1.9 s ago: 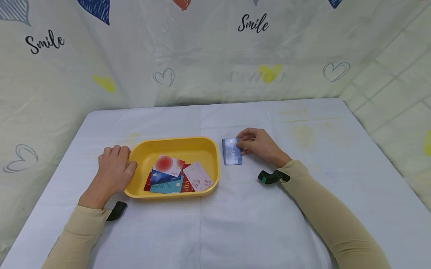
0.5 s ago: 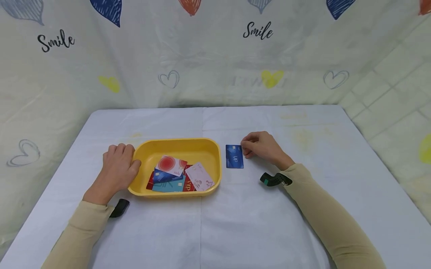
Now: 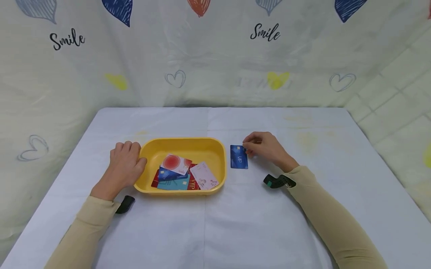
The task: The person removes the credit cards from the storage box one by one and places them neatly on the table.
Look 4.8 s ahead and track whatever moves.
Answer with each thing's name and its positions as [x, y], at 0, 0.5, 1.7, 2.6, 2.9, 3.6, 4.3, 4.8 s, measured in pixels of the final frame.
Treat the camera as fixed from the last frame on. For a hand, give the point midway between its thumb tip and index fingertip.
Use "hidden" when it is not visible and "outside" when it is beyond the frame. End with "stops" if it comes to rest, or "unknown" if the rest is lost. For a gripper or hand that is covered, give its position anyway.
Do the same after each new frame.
right hand: [250, 145] [248, 144] [240, 139] [222, 140] [216, 143] [203, 148] [199, 154] [198, 159]

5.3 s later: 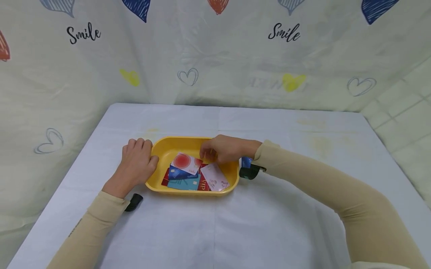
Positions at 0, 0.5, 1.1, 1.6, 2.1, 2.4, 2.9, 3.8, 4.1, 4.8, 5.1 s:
pale pink floral card: [215, 177] [215, 177] [215, 178] [216, 178] [216, 179] [215, 179] [213, 178] [211, 177] [210, 177] [208, 176] [206, 176]
right hand: [214, 162] [215, 163] [215, 167] [215, 168] [215, 168] [215, 168] [215, 167] [210, 168] [209, 169] [205, 173] [206, 171]

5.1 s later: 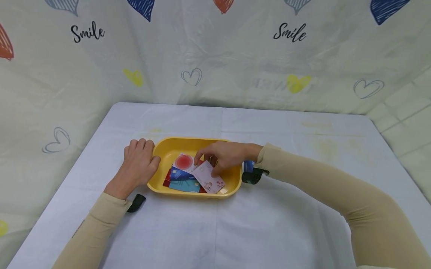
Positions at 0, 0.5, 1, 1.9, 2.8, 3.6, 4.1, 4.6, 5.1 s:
pale pink floral card: [209, 177] [207, 178] [207, 177] [208, 177] [211, 175] [217, 171] [222, 166] [227, 162] [231, 163]
right hand: [208, 172] [208, 173] [207, 171] [209, 169] [212, 168] [218, 163] [225, 157] [231, 153] [236, 152]

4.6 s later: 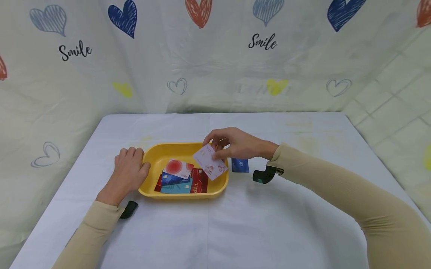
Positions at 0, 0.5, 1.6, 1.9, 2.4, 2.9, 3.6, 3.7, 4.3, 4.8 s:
pale pink floral card: [211, 161] [214, 161] [227, 153] [231, 151] [237, 148] [244, 148] [253, 150] [255, 151] [259, 153] [260, 154]
right hand: [213, 153] [218, 152] [234, 143] [238, 141] [246, 138] [253, 138] [263, 141] [265, 142] [269, 145] [270, 146]

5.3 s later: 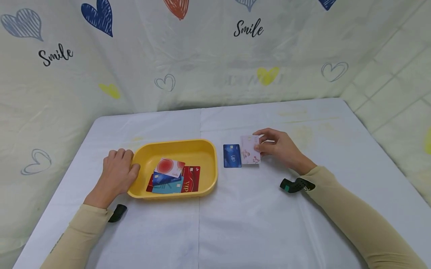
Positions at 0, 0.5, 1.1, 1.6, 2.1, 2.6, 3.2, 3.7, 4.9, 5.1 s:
pale pink floral card: [251, 149] [250, 150] [250, 151] [250, 152] [249, 153] [249, 154] [248, 155] [249, 155] [242, 159] [242, 159]
right hand: [260, 142] [260, 143] [260, 143] [259, 144] [259, 146] [259, 147] [258, 147] [261, 146] [255, 139] [251, 137]

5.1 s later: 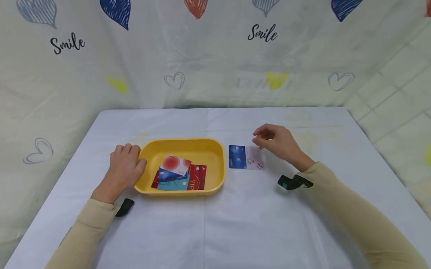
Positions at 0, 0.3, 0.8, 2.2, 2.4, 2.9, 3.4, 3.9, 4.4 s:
right hand: [260, 139] [253, 135] [239, 132] [210, 137] [206, 141] [198, 150] [192, 157] [192, 163] [193, 167]

